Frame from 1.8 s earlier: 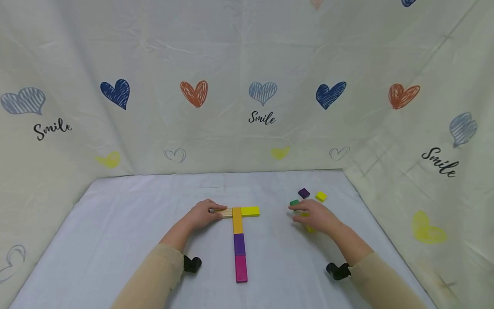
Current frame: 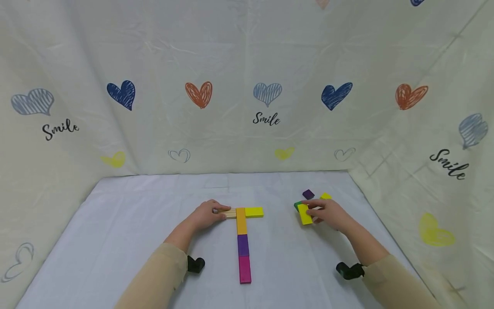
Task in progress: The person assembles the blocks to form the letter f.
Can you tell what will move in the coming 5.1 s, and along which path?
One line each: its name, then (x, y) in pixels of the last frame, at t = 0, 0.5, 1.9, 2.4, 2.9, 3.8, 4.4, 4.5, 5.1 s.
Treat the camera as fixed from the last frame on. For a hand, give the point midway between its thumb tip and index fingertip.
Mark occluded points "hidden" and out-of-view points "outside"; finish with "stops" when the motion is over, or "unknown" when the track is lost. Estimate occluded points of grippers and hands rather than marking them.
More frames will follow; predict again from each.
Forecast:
long yellow block: (305, 215) (281, 201) (240, 199) stops
right hand: (311, 208) (288, 195) (245, 195) (245, 198) (245, 199) (260, 193) (299, 201) (307, 203) (338, 212)

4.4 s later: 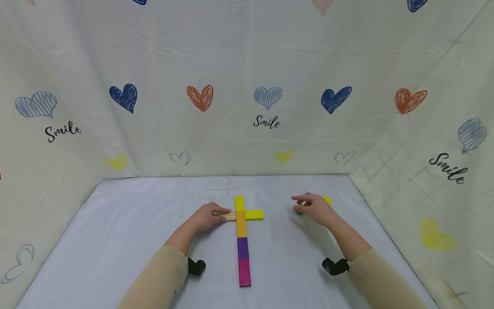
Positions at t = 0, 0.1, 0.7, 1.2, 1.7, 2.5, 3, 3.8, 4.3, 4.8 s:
long dark purple block: (334, 222) (334, 222) (334, 222) (333, 223) (332, 224) (316, 207) (292, 195) (251, 185) (244, 186) (243, 186)
right hand: (299, 204) (307, 206) (338, 215) (337, 219) (335, 219) (321, 203) (298, 189) (256, 180) (250, 181) (248, 182)

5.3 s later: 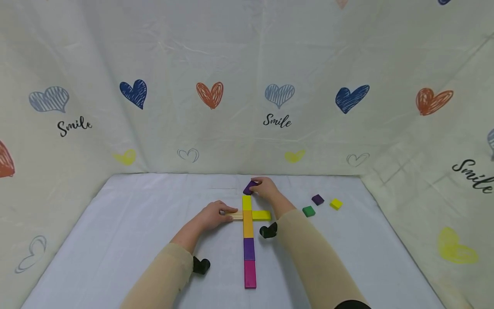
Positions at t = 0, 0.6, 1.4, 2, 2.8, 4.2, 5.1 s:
small green square block: (309, 211) (309, 211) (309, 211) (309, 211) (308, 211) (290, 193) (264, 180)
right hand: (257, 184) (257, 185) (260, 183) (286, 193) (313, 212) (296, 195) (270, 181)

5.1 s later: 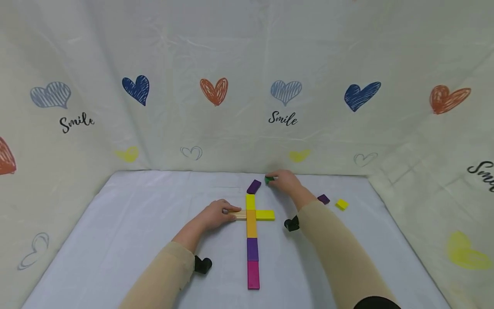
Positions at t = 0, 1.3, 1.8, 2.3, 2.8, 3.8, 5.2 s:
small purple square block: (323, 199) (323, 199) (323, 199) (323, 199) (323, 199) (322, 197) (280, 182)
right hand: (275, 180) (270, 181) (276, 179) (298, 184) (324, 191) (328, 198) (286, 183)

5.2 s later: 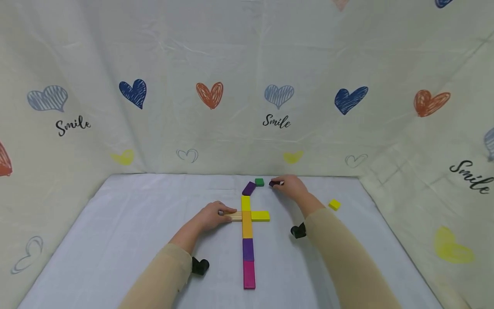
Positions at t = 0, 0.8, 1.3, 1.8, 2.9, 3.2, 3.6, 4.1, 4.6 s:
small yellow square block: (335, 204) (335, 204) (335, 204) (335, 204) (335, 204) (334, 205) (334, 204) (324, 202) (302, 199)
right hand: (280, 185) (275, 186) (274, 186) (283, 184) (341, 203) (342, 207) (341, 208) (332, 203) (309, 200)

